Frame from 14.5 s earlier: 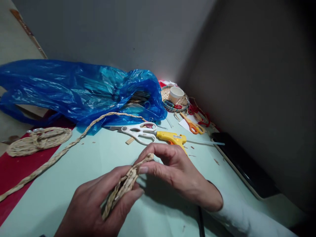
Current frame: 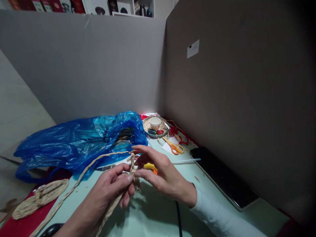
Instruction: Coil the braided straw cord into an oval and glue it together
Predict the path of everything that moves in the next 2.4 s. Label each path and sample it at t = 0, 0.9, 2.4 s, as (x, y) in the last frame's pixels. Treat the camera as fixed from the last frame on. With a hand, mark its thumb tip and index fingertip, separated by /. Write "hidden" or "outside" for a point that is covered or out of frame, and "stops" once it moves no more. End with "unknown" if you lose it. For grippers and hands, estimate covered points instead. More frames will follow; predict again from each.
braided straw cord coil: (134, 172) (122, 191) (97, 184)
yellow hot glue gun: (151, 168) (151, 168) (158, 167)
left hand: (138, 171)/(137, 175) (121, 189)/(117, 191) (89, 191)/(87, 193)
right hand: (134, 175)/(131, 152) (132, 186)/(123, 192) (159, 182)/(167, 183)

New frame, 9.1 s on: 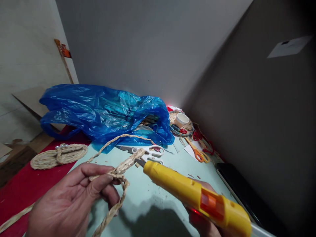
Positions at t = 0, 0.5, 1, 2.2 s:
yellow hot glue gun: (197, 196) (199, 188) hidden (220, 204)
right hand: (191, 217)/(174, 198) (196, 207)/(176, 190) unknown

